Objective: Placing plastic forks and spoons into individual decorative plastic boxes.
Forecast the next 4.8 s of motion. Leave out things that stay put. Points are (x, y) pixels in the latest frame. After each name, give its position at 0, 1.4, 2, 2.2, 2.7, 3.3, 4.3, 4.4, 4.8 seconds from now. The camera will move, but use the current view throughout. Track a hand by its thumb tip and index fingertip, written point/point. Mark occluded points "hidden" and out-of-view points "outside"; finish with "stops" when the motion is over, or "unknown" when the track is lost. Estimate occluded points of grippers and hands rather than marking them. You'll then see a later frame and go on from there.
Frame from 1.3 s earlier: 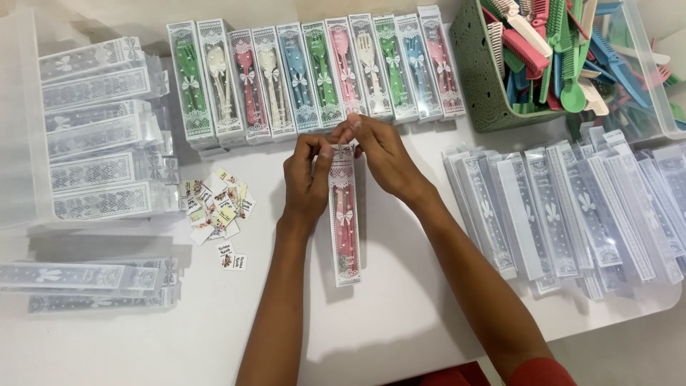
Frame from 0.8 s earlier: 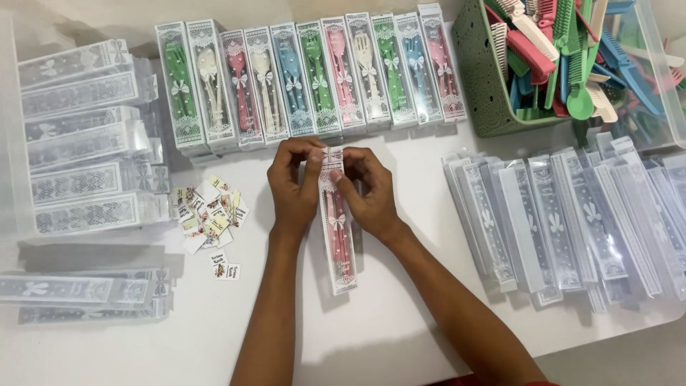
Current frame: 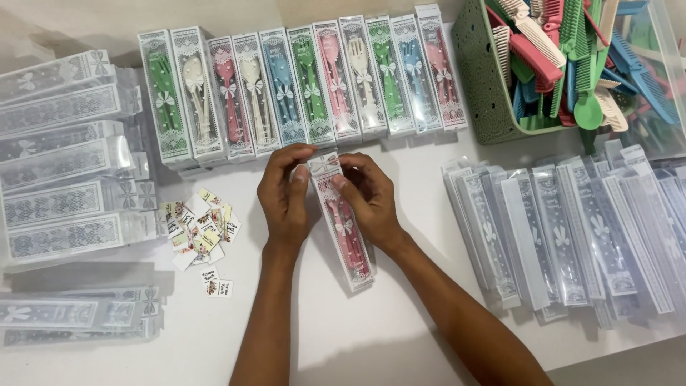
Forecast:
clear decorative box with pink cutlery: (343, 223) (341, 234) (347, 239) (346, 242) (343, 247) (345, 247) (261, 121) (242, 99) (222, 91)
left hand: (302, 168)/(309, 155) (333, 175)/(332, 157) (335, 175)/(330, 156) (333, 174)/(330, 157) (327, 170)/(325, 165) (329, 172)/(326, 173) (284, 157)/(266, 101) (266, 129)/(243, 76) (265, 109)/(226, 72)
right hand: (338, 181)/(334, 163) (348, 169)/(353, 148) (346, 170)/(348, 159) (343, 175)/(342, 160) (343, 174)/(339, 163) (340, 172)/(338, 169) (374, 150)/(360, 156) (366, 152)/(354, 160) (359, 154)/(349, 165)

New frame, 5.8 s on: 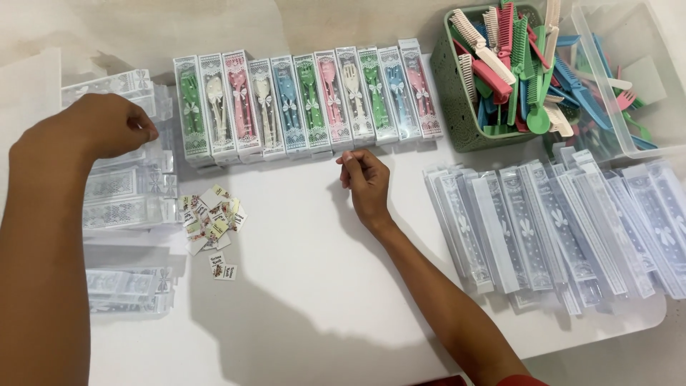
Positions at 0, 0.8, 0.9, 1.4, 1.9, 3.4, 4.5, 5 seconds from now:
clear lace-patterned box: (123, 157) (296, 146) (322, 182) (335, 208) (323, 209) (335, 221) (328, 229) (331, 226)
left hand: (139, 137)/(144, 134) (308, 59)/(296, 66) (326, 99)/(314, 109) (320, 163)/(312, 165) (325, 164)/(323, 159) (326, 168)/(325, 169) (309, 164)/(312, 170) (312, 160)/(316, 163)
right hand: (347, 154)/(339, 165) (346, 152)/(339, 162) (352, 152)/(344, 158) (348, 163)/(347, 153) (356, 164)/(346, 164) (345, 173)/(335, 174) (340, 168)/(336, 167) (345, 166)/(335, 158)

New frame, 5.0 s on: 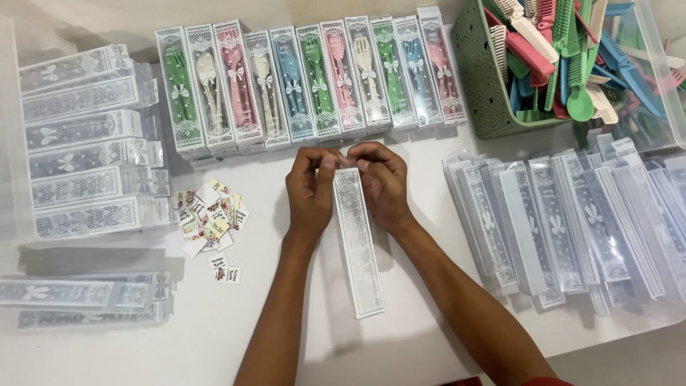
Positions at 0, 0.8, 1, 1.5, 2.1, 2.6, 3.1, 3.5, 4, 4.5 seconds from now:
clear lace-patterned box: (358, 241) (362, 232) (362, 231) (343, 231) stops
blue plastic fork: hidden hidden hidden hidden hidden hidden outside outside outside (667, 12)
left hand: (330, 158)/(335, 161) (339, 158)/(332, 163) (336, 155)/(330, 161) (320, 154)/(317, 158) (326, 156)/(322, 162) stops
right hand: (366, 162)/(354, 153) (370, 154)/(354, 149) (360, 156)/(351, 146) (466, 74)/(456, 76) outside (649, 13)/outside outside outside (651, 5)/(675, 8) (637, 33)/(666, 20)

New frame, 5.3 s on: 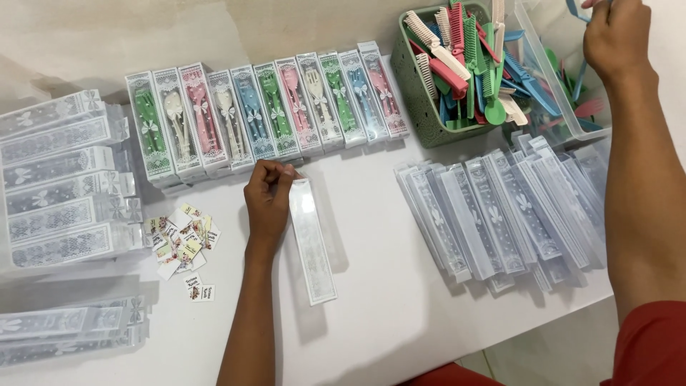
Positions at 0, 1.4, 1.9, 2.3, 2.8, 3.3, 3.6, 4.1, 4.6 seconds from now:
blue plastic spoon: hidden (582, 58) (581, 64) (578, 38) (559, 64) (557, 63) (561, 60) (567, 53) (492, 91)
right hand: (604, 9)/(587, 19) (569, 68)/(579, 57) (568, 65)/(578, 61) (590, 48)/(601, 41) (550, 84)/(569, 81) (559, 91)/(568, 77) (556, 86)/(560, 71) (557, 76)/(573, 69) (402, 86)/(423, 77)

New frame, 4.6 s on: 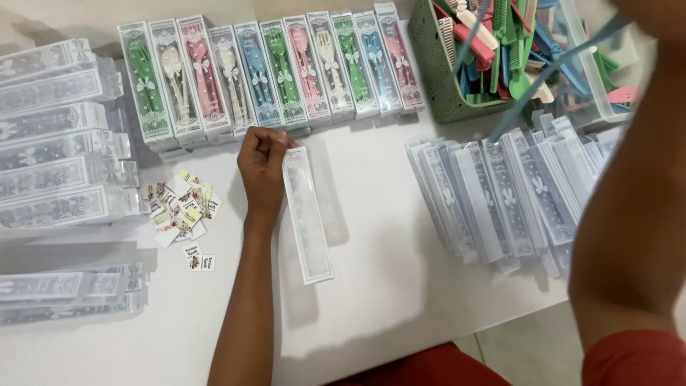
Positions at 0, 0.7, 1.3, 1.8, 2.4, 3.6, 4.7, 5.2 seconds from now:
blue plastic spoon: (507, 67) (311, 158) (322, 158) stops
blue plastic fork: (536, 86) (357, 209) stops
blue plastic chopstick: (472, 38) (322, 192) (322, 192) (322, 192) (329, 201) (322, 114) (331, 69) (309, 106)
blue plastic chopstick: hidden (322, 146) (341, 149) (354, 170) hidden (334, 117) (337, 90) (317, 121)
left hand: (283, 135)/(280, 143) (247, 138)/(245, 145) (253, 138)/(250, 145) (249, 135)/(249, 141) (253, 135)/(252, 142) (262, 136)/(260, 143) (296, 137)/(294, 143) (303, 140)/(300, 145)
right hand: (430, 46)/(454, 37) (306, 171)/(312, 160) (321, 151)/(321, 141) (325, 147)/(328, 141) (302, 177)/(309, 173) (328, 118)/(328, 104) (344, 73)/(341, 71) (316, 123)/(319, 55)

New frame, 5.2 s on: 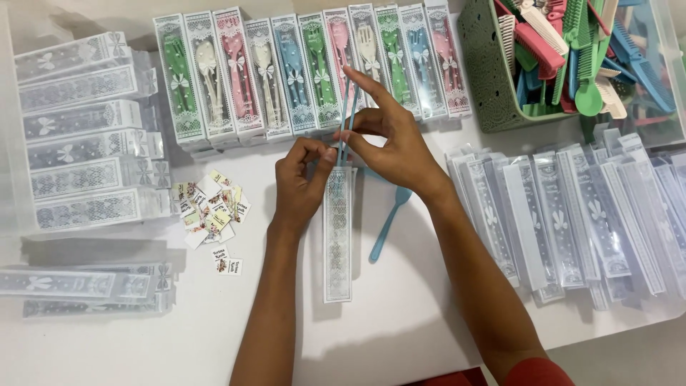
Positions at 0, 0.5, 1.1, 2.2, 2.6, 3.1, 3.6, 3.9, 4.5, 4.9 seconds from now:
clear lace-patterned box: (338, 234) (334, 235) (331, 225) (323, 220) (326, 221) (326, 225) (335, 234) (335, 234) (337, 232) (334, 227)
blue plastic spoon: (369, 173) (369, 173) (369, 173) (327, 165) (352, 198) (361, 146) (375, 111) (379, 104) (335, 142) (330, 163)
blue plastic fork: (389, 222) (389, 222) (384, 224) (365, 202) (358, 194) (365, 141) (378, 109) (380, 106) (336, 144) (332, 162)
blue plastic chopstick: (343, 134) (337, 165) hidden hidden hidden hidden hidden hidden hidden hidden
blue plastic chopstick: (349, 134) (343, 164) hidden hidden hidden hidden hidden hidden hidden hidden
left hand: (332, 151)/(329, 156) (331, 153)/(329, 159) (307, 145)/(306, 149) (286, 140)/(289, 145) (293, 142)/(295, 146) (295, 144)/(299, 148) (316, 151)/(321, 158) (322, 152)/(324, 159) (327, 154)/(326, 160) (322, 150)/(321, 160)
right hand: (348, 135)/(356, 61) (340, 148)/(335, 105) (380, 194)/(411, 188) (329, 162)/(322, 154) (331, 166)/(330, 155) (360, 125)/(359, 107) (396, 89)/(404, 70) (399, 85)/(403, 69) (332, 122)/(335, 85) (342, 112)/(330, 117)

